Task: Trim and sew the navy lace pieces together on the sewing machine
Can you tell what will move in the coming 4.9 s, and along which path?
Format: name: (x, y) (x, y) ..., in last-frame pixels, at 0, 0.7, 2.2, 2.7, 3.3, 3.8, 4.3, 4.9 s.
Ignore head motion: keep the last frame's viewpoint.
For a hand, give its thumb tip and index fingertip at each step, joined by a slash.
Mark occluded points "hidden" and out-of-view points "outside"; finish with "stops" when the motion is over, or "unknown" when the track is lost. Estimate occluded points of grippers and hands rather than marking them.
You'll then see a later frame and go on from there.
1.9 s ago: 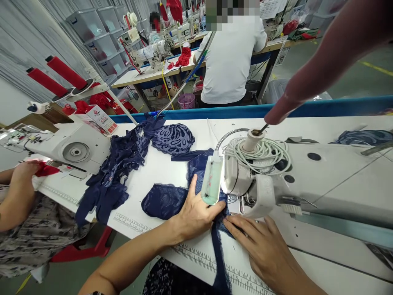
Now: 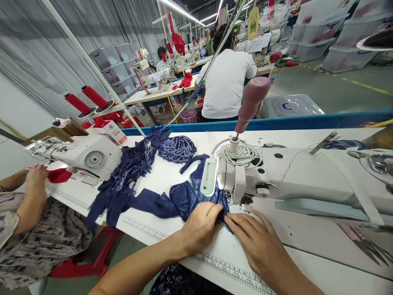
navy lace bra piece: (192, 197) (191, 192) (190, 184) (190, 185) (189, 184) (191, 185) (193, 184) (192, 180)
left hand: (220, 218)/(225, 214) (219, 217)/(227, 212) (215, 205)/(222, 203) (216, 208)/(218, 210) (210, 209)/(224, 208) (220, 214)/(226, 209) (219, 211)/(225, 208) (221, 216)/(223, 207)
right hand: (245, 234)/(224, 220) (240, 232)/(224, 224) (229, 229)/(224, 213) (229, 225)/(223, 211) (227, 226)/(224, 213) (237, 216)/(229, 204) (243, 218)/(232, 214) (236, 208)/(224, 201)

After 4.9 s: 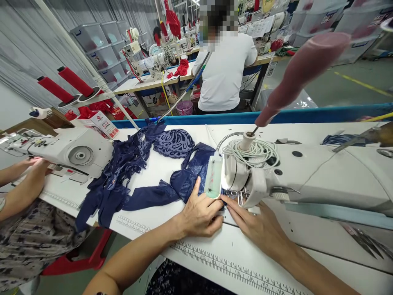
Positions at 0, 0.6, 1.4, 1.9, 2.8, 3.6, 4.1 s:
left hand: (221, 216)/(223, 206) (229, 207)/(214, 207) (221, 201)/(222, 201) (219, 199)/(221, 197) (219, 204)/(228, 205) (219, 200)/(225, 200) (219, 200)/(224, 199)
right hand: (237, 208)/(225, 200) (242, 204)/(227, 199) (238, 204)/(228, 201) (238, 213)/(227, 205) (240, 224)/(231, 224) (239, 216)/(229, 216) (238, 214)/(229, 213)

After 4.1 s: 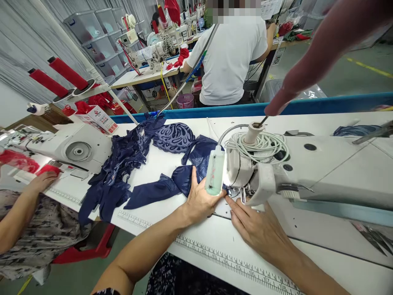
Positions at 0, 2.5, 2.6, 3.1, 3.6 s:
left hand: (220, 196)/(226, 195) (216, 194)/(222, 195) (215, 192)/(220, 196) (215, 193)/(225, 191) (215, 191)/(219, 188)

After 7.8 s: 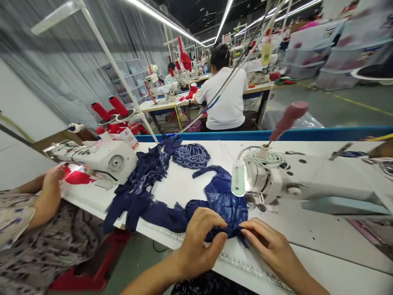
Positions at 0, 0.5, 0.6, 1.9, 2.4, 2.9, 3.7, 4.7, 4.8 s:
navy lace bra piece: (215, 205) (209, 200) (209, 200) (205, 210) (206, 212) (206, 215) (212, 218) stops
right hand: (243, 230)/(240, 230) (232, 222)/(231, 219) (227, 225)/(228, 224) (218, 210)/(214, 207) unknown

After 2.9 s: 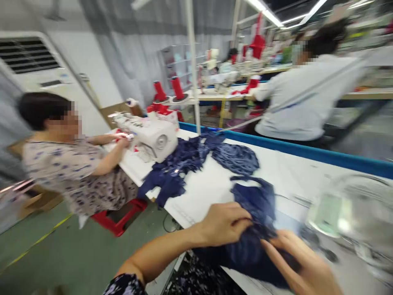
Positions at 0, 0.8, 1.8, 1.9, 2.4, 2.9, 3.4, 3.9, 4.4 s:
navy lace bra piece: (253, 229) (261, 237) (261, 237) (261, 237) (262, 236) (261, 231) (264, 234) stops
left hand: (252, 222)/(256, 225) (263, 228)/(263, 232) (269, 237)/(267, 237) (269, 237)/(267, 237) (270, 238)/(271, 239) (262, 221)/(261, 223) (264, 223)/(263, 225) (267, 225)/(267, 227) (266, 226)/(267, 227)
right hand: (266, 247)/(266, 249) (289, 250)/(283, 243) (280, 245)/(276, 246) (280, 246)/(276, 247) (281, 248)/(275, 248) (287, 269)/(280, 252) (279, 247)/(268, 247) (286, 251)/(284, 255) (287, 250)/(285, 256)

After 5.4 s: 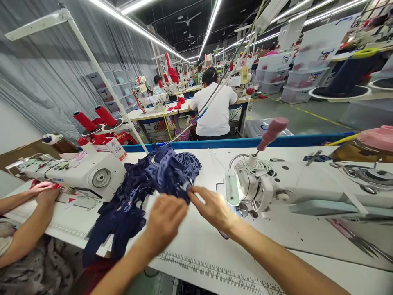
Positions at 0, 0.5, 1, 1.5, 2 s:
navy lace bra piece: (172, 176) (195, 207) (196, 205) (199, 194) (200, 191)
left hand: (180, 208)/(189, 209) (226, 244)/(226, 245) (223, 232)/(228, 232) (234, 220)/(238, 221) (236, 216)/(237, 217)
right hand: (195, 197)/(187, 197) (244, 224)/(226, 220) (239, 215)/(234, 214) (260, 222)/(258, 229) (259, 222)/(260, 232)

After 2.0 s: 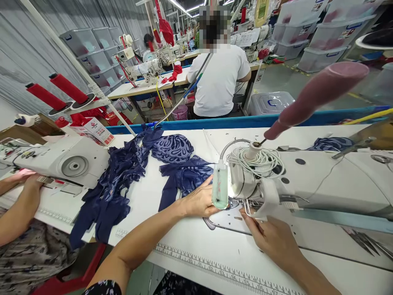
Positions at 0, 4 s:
left hand: (224, 206)/(226, 206) (213, 211)/(225, 209)
right hand: (249, 216)/(249, 224) (237, 214)/(231, 209)

